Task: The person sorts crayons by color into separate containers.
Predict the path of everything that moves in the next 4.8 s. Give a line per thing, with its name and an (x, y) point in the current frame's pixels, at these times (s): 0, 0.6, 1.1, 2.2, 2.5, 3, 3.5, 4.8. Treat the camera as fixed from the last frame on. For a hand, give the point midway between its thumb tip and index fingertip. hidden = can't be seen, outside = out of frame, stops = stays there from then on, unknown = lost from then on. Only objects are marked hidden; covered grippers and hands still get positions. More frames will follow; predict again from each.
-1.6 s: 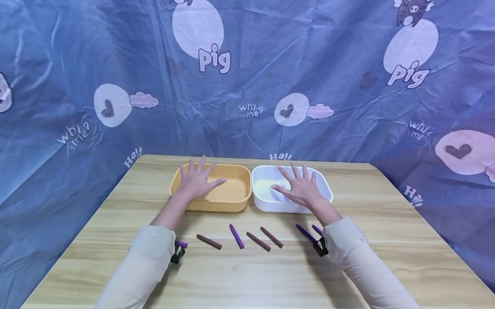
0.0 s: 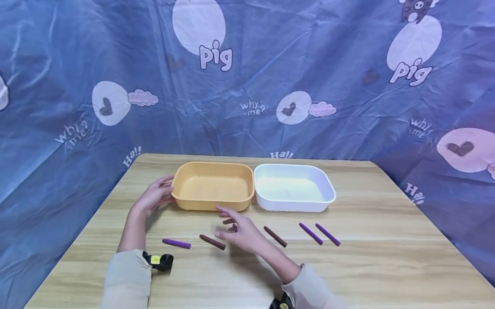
brown crayon: (213, 242) (212, 241) (212, 242) (217, 200) (214, 187) (207, 179) (209, 173) (216, 185)
right hand: (219, 222) (219, 246) (221, 248) (228, 204) (225, 191) (219, 181) (220, 175) (225, 179)

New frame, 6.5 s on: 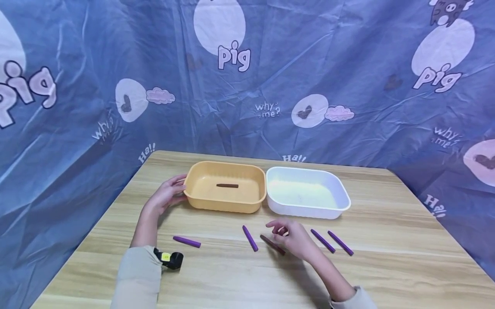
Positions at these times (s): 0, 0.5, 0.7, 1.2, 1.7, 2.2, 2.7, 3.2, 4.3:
brown crayon: (272, 245) (273, 245) (272, 245) (274, 245) (273, 244) (273, 236) (264, 213) (248, 194) (224, 181)
right hand: (275, 234) (279, 244) (280, 249) (282, 253) (283, 252) (284, 242) (277, 218) (260, 198) (235, 183)

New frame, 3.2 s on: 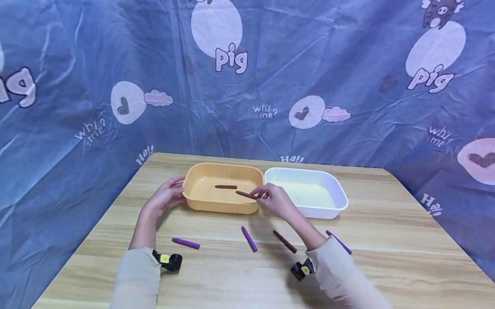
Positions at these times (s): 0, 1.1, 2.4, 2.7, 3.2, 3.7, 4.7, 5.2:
brown crayon: (247, 196) (223, 183) (226, 194) stops
right hand: (259, 199) (233, 185) (237, 195) (239, 192) (245, 188) (263, 203) (296, 238) (296, 246)

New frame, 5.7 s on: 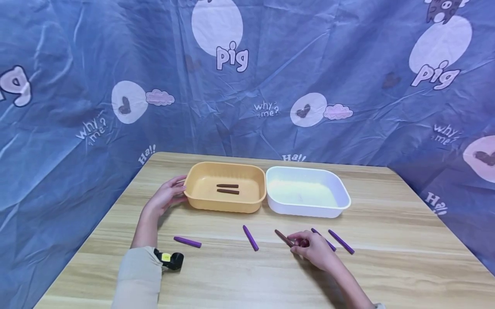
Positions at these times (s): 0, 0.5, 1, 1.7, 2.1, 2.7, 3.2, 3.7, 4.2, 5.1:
brown crayon: (285, 239) (285, 239) (283, 235) (275, 213) (262, 198) (239, 185) (226, 186) (226, 197) stops
left hand: (188, 183) (188, 183) (188, 183) (188, 182) (188, 182) (187, 183) (188, 182) (188, 182) (188, 182) (185, 173)
right hand: (295, 247) (295, 247) (293, 243) (286, 220) (273, 204) (249, 188) (237, 190) (234, 198) (240, 194) (323, 177)

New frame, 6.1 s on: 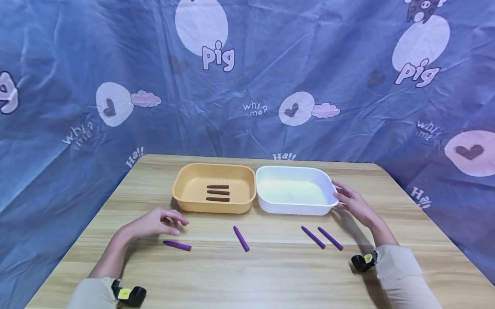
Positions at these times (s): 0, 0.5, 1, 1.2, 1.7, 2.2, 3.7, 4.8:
purple crayon: (177, 245) (179, 246) (179, 244) (180, 242) (188, 231) (199, 217) (248, 187) (284, 181)
left hand: (186, 230) (178, 244) (177, 247) (179, 245) (187, 234) (197, 220) (248, 189) (285, 182)

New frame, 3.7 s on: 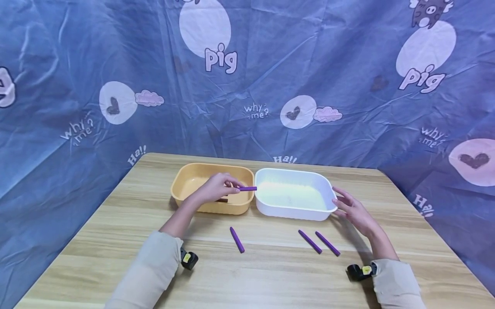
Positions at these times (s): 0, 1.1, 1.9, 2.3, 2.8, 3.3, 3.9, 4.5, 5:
purple crayon: (246, 189) (283, 183) (295, 187) (296, 193) (293, 195) stops
left hand: (246, 191) (284, 184) (298, 188) (298, 194) (300, 189) (295, 191) (264, 214) (248, 236) (241, 240)

